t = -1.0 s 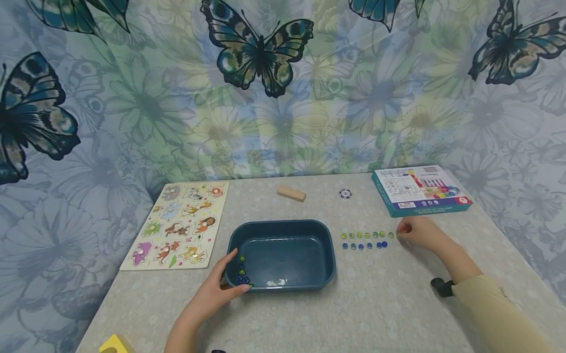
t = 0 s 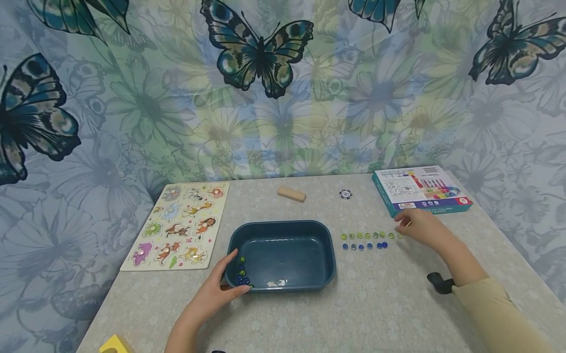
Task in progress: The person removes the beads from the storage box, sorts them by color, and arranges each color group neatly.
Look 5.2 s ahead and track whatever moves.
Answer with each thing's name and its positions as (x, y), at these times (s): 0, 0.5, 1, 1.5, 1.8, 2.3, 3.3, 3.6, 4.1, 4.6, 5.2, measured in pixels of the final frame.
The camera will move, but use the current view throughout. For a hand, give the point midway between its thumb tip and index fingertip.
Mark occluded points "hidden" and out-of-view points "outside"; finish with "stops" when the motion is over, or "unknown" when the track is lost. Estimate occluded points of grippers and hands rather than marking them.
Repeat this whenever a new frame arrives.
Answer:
blue glass bead: hidden hidden hidden hidden (247, 280) (245, 279) (265, 256) (298, 238) (385, 234) (393, 243) (392, 244)
right hand: (386, 227) (337, 231) (287, 261) (253, 278) (239, 283) (237, 284) (259, 259) (292, 242) (376, 237) (386, 248) (386, 241)

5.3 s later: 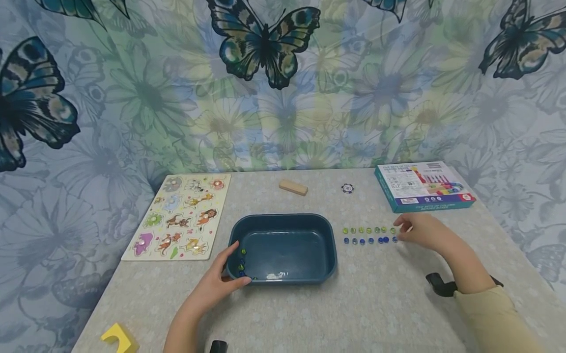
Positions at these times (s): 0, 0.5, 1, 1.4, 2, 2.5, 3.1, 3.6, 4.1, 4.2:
green glass bead: hidden hidden hidden hidden hidden (251, 276) (267, 255) (332, 227) (407, 226) (410, 228)
right hand: (386, 233) (326, 238) (293, 264) (282, 275) (250, 275) (244, 277) (259, 257) (325, 229) (397, 226) (400, 229)

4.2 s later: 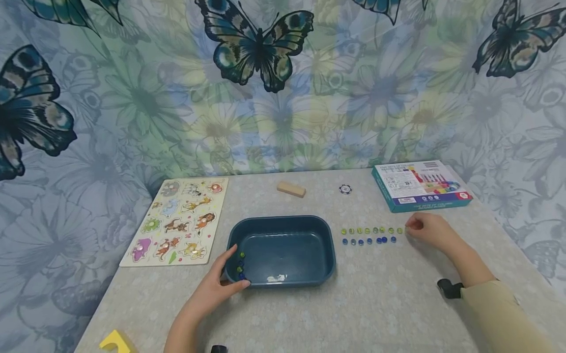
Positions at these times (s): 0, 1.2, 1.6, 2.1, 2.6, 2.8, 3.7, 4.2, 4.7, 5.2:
blue glass bead: hidden hidden hidden (242, 276) (242, 275) (242, 274) (264, 253) (366, 225) (401, 239) (402, 240)
right hand: (398, 229) (367, 221) (303, 248) (251, 276) (237, 279) (236, 280) (260, 256) (358, 229) (395, 242) (396, 244)

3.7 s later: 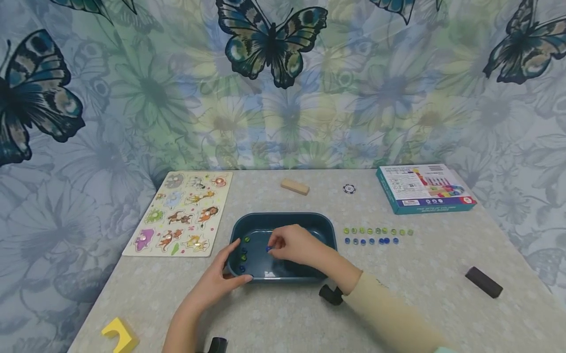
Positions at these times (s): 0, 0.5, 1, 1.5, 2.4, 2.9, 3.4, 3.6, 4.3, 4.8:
blue glass bead: (269, 248) (371, 225) (405, 240) stops
blue glass bead: hidden hidden hidden hidden hidden hidden hidden (251, 272) (254, 266) (289, 242)
right hand: (264, 251) (363, 228) (398, 243) (399, 245) (307, 247) (270, 271) (250, 275) (244, 276) (246, 268) (282, 244)

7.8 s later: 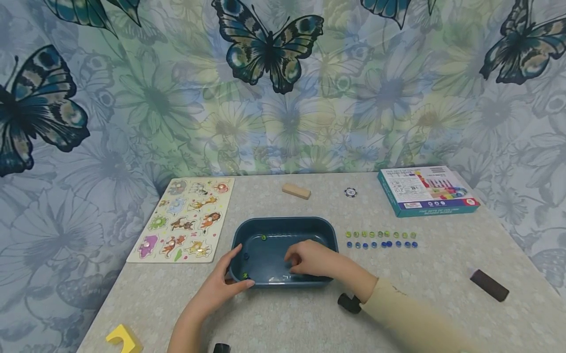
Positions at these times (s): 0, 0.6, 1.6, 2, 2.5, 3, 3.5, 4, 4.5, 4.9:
blue glass bead: hidden (251, 277) (270, 250) (329, 230) (421, 237) (424, 243) stops
right hand: (281, 266) (246, 277) (264, 253) (323, 233) (410, 240) (417, 247) (417, 246) (389, 234) (307, 242) (267, 259)

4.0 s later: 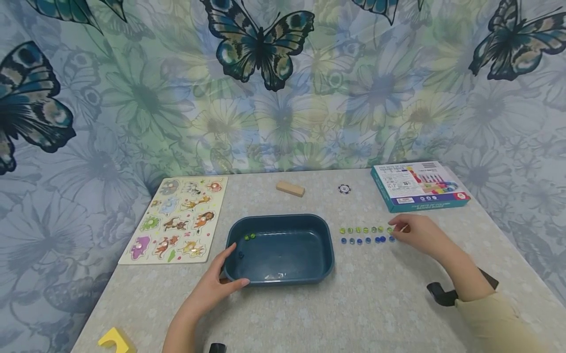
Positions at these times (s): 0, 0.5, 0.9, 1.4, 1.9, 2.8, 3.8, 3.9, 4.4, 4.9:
blue glass bead: (241, 255) (241, 255) (241, 255) (241, 255) (240, 256) (260, 247) (427, 237) stops
right hand: (382, 231) (302, 241) (261, 258) (236, 256) (233, 264) (253, 249) (420, 240) (420, 242) (418, 242) (408, 229)

